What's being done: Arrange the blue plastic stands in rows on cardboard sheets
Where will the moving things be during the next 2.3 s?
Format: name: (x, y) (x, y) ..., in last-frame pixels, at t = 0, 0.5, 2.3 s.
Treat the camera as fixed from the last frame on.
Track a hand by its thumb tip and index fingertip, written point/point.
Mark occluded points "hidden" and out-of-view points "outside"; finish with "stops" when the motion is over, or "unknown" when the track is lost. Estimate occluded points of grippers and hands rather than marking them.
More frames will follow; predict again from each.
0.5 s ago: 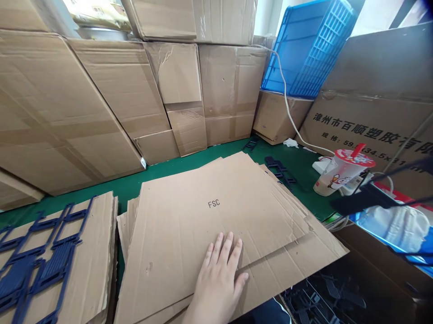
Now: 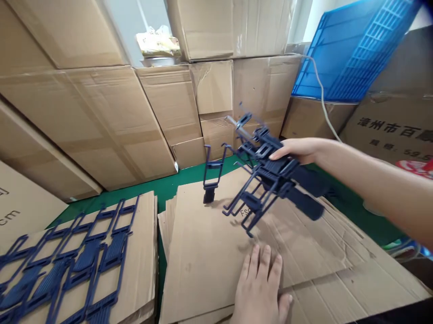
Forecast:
bunch of blue plastic stands: hidden (243, 185) (247, 162)
left hand: (289, 297)/(281, 255) (202, 296)/(217, 264) unknown

